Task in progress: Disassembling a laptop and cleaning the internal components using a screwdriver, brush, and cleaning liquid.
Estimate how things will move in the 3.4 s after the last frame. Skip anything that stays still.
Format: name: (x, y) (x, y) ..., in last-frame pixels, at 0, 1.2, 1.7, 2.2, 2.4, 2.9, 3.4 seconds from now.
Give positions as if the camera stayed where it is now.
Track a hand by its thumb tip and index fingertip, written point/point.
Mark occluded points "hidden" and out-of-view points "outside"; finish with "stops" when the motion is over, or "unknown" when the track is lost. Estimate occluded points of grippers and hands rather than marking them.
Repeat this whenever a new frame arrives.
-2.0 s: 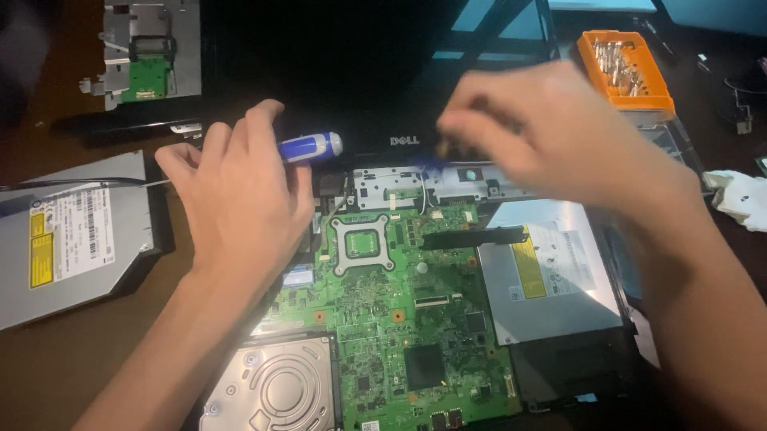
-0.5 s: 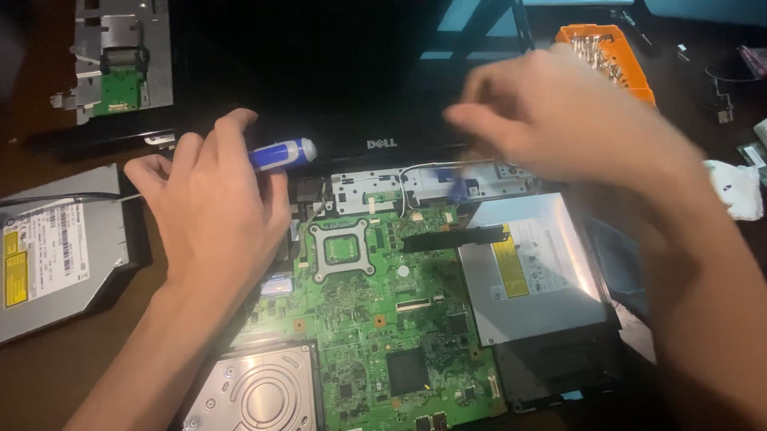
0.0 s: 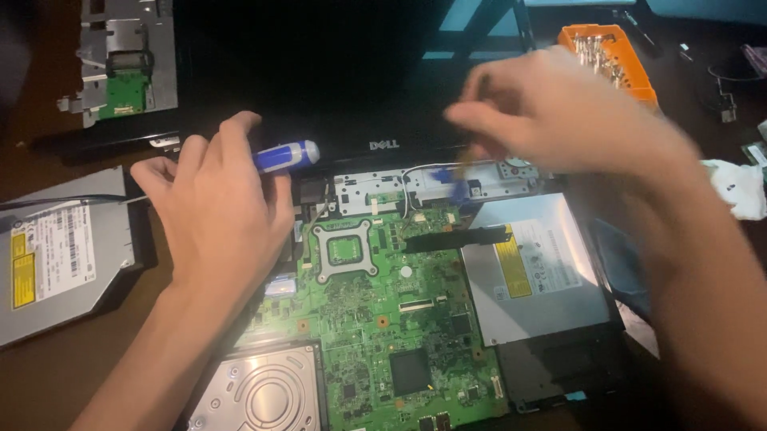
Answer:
blue and white screwdriver: (264, 160) (264, 159) (266, 160) (267, 160) (268, 179) (364, 271) (393, 269)
small blue-bristled brush: (466, 158) (481, 164) (485, 134) (493, 136) (628, 64) (536, 215) (599, 172)
left hand: (269, 166)/(248, 114) (269, 166)/(250, 113) (273, 166)/(252, 114) (273, 166)/(252, 114) (288, 156)/(276, 135) (402, 233)/(394, 183) (420, 243)/(404, 193)
right hand: (461, 113)/(477, 122) (496, 139)/(506, 143) (508, 113)/(506, 113) (511, 108)/(515, 111) outside/(602, 28) (506, 191)/(494, 174) (491, 215)/(477, 194)

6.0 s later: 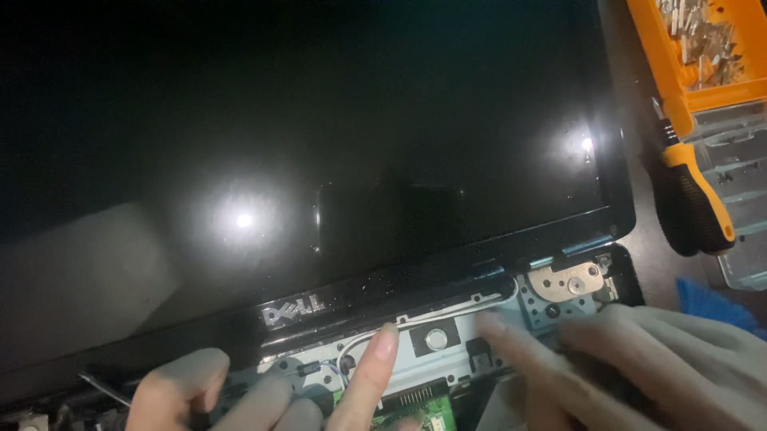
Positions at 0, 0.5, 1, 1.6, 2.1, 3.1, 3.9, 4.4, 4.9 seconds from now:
blue and white screwdriver: hidden (123, 387) (151, 356) (135, 370) outside (193, 385) (213, 388) (211, 382) (219, 381)
small blue-bristled brush: (709, 309) (695, 304) (649, 337) (593, 377) (578, 379) (695, 316) (713, 318) (657, 335) (622, 346)
right hand: (551, 393)/(485, 338) (533, 392)/(502, 332) unknown

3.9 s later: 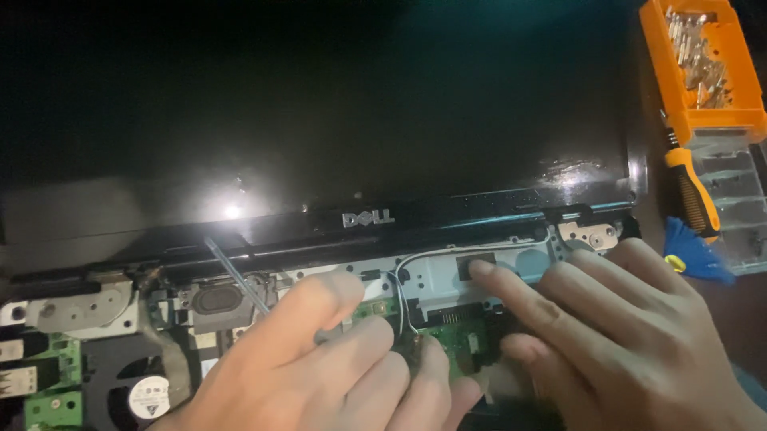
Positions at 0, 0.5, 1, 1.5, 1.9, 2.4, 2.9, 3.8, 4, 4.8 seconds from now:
small blue-bristled brush: (683, 261) (634, 289) (600, 307) (575, 321) (583, 323) (572, 316) (590, 304) (617, 314) (660, 270) (559, 318)
left hand: (458, 370)/(424, 351) (452, 361)/(417, 352) (457, 361)/(423, 352) (467, 362)/(426, 353) (458, 362)/(421, 356) (463, 367)/(427, 356) (458, 366)/(426, 355) (455, 365)/(420, 355) (445, 366)/(411, 365) (449, 364)/(410, 355)

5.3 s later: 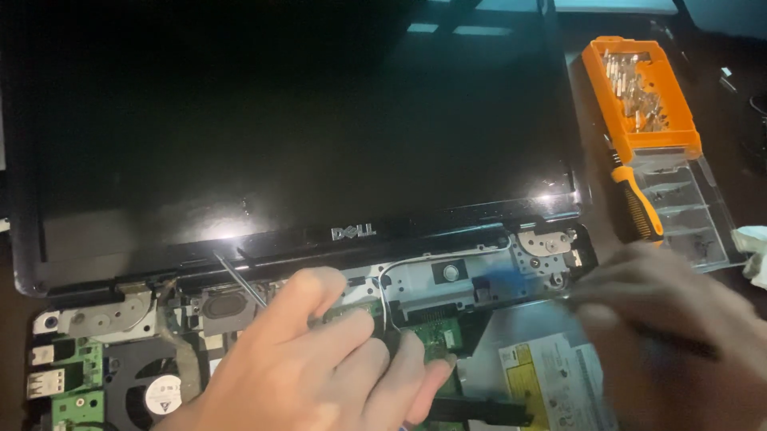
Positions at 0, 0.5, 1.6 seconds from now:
small blue-bristled brush: (573, 300) (517, 306) (537, 297)
right hand: (572, 308)/(569, 317) (547, 326)/(538, 333) (546, 315)/(539, 314)

